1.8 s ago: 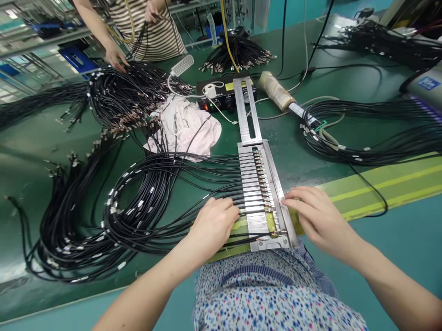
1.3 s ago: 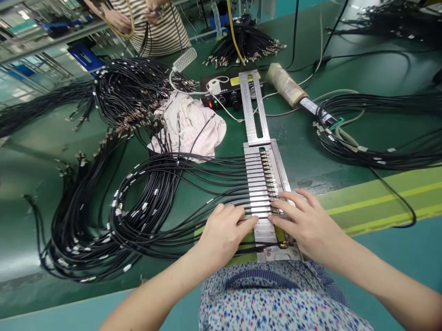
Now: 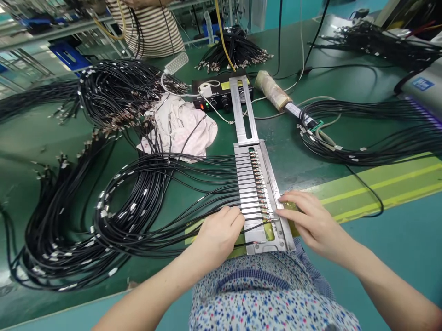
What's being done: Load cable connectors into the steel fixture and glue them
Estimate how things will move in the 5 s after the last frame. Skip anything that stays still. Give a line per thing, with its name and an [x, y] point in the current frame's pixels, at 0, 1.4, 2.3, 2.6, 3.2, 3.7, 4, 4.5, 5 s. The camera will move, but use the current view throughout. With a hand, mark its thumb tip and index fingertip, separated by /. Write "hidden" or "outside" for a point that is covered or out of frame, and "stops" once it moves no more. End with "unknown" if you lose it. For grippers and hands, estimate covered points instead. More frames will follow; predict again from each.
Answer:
left hand: [235, 222]/[238, 230] [230, 228]/[229, 237] [241, 229]/[235, 239] [232, 235]/[245, 224] [223, 249]/[226, 246] [236, 237]/[238, 242] [235, 233]/[237, 245] [240, 233]/[243, 240] [235, 246]/[249, 231]
right hand: [297, 215]/[277, 214] [298, 219]/[277, 209] [282, 228]/[259, 226] [277, 224]/[258, 227] [293, 227]/[270, 222] [304, 228]/[282, 222] [302, 227]/[281, 222] [289, 232]/[265, 229] [269, 239]/[258, 235]

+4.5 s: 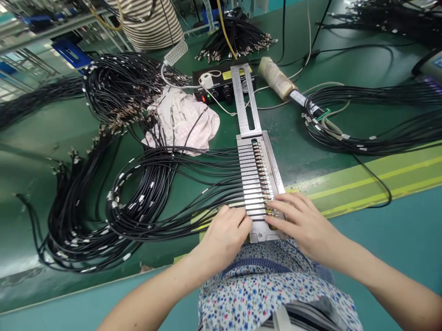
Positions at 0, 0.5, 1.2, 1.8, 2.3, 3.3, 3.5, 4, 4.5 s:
slotted steel fixture lid: [246, 100] [246, 100] [247, 102] [276, 131] [264, 183] stops
black glue syringe with green cap: [303, 101] [303, 101] [303, 101] [303, 101] [303, 101] [306, 109] [306, 112] [296, 122] [281, 120]
tape-wrapped cardboard sleeve: [276, 78] [276, 78] [276, 78] [276, 78] [276, 78] [256, 69] [240, 73] [232, 94] [222, 93]
looped black cable bundle with connectors: [170, 193] [172, 194] [196, 171] stops
coil of black cables with white tags: [371, 120] [371, 120] [371, 120] [371, 120] [371, 120] [371, 120] [371, 120] [381, 129] [390, 114]
left hand: [244, 222]/[247, 229] [239, 234]/[252, 221] [265, 208]/[260, 174] [242, 176]/[247, 155] [265, 221]/[262, 180] [279, 95]/[289, 91] [272, 103]/[278, 98] [265, 120]/[271, 111] [247, 119]/[262, 110]
right hand: [292, 221]/[268, 218] [272, 228]/[261, 224] [250, 102]/[250, 101] [269, 127]/[261, 130] [286, 170]/[277, 173] [315, 172]/[301, 171] [335, 160]/[319, 158] [368, 150]/[367, 127] [402, 119]/[374, 114]

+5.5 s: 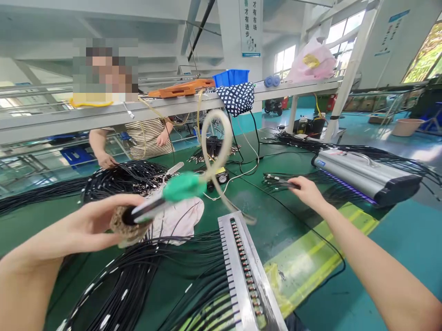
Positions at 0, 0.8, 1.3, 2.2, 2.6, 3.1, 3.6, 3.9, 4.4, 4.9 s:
black glue syringe with green cap: [155, 204] [357, 232] [364, 239] [267, 198] [266, 201] [264, 204] stops
tape-wrapped cardboard sleeve: [128, 223] [181, 202] [170, 205] [167, 202] stops
left hand: [137, 224]/[152, 204] [200, 216]/[211, 201] [212, 210]/[205, 194] [235, 285]/[231, 245] [236, 277]/[232, 244] [233, 258]/[233, 237] stops
right hand: [290, 189]/[286, 184] [316, 221]/[301, 210] [341, 227]/[322, 221] [236, 208]/[236, 210] [235, 211]/[236, 211] stops

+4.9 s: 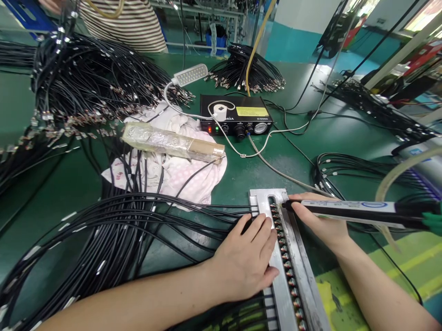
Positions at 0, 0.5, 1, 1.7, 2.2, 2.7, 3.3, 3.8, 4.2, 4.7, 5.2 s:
black glue syringe with green cap: [359, 211] [359, 211] [361, 213] [365, 220] [367, 219] [366, 222] [366, 220] [374, 224] [370, 224] stops
right hand: [293, 201]/[290, 199] [294, 202]/[290, 202] [294, 203]/[290, 202] [295, 208]/[292, 206] [295, 207]/[292, 207] [296, 208]/[292, 208] [296, 208]/[292, 209] [301, 210]/[297, 210] [298, 211]/[293, 211] stops

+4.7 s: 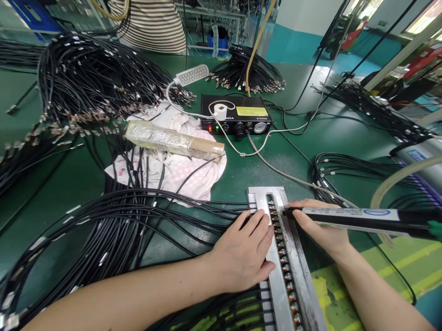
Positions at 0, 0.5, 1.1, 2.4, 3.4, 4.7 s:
black glue syringe with green cap: [360, 219] [362, 219] [384, 229] [371, 229] [369, 228] [379, 246]
left hand: [277, 264]/[275, 228] [277, 265]/[274, 228] [275, 263]/[274, 229] [275, 263]/[275, 230] [275, 264]/[274, 231] [274, 263]/[270, 238]
right hand: [294, 207]/[290, 209] [294, 209]/[290, 209] [305, 212]/[299, 212] [294, 215]/[290, 216] [295, 215]/[290, 215] [298, 224]/[292, 223]

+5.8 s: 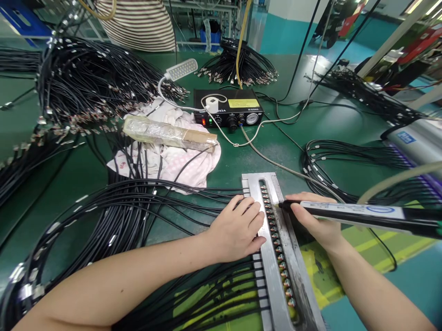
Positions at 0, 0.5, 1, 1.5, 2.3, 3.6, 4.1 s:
black glue syringe with green cap: [359, 215] [361, 222] [358, 219] [357, 219] [374, 244] [364, 236] [377, 250]
right hand: [291, 203]/[286, 201] [288, 207]/[284, 207] [288, 208]/[284, 207] [288, 209]/[284, 209] [296, 220]/[290, 216] [291, 219]/[286, 214] [304, 226]/[296, 220]

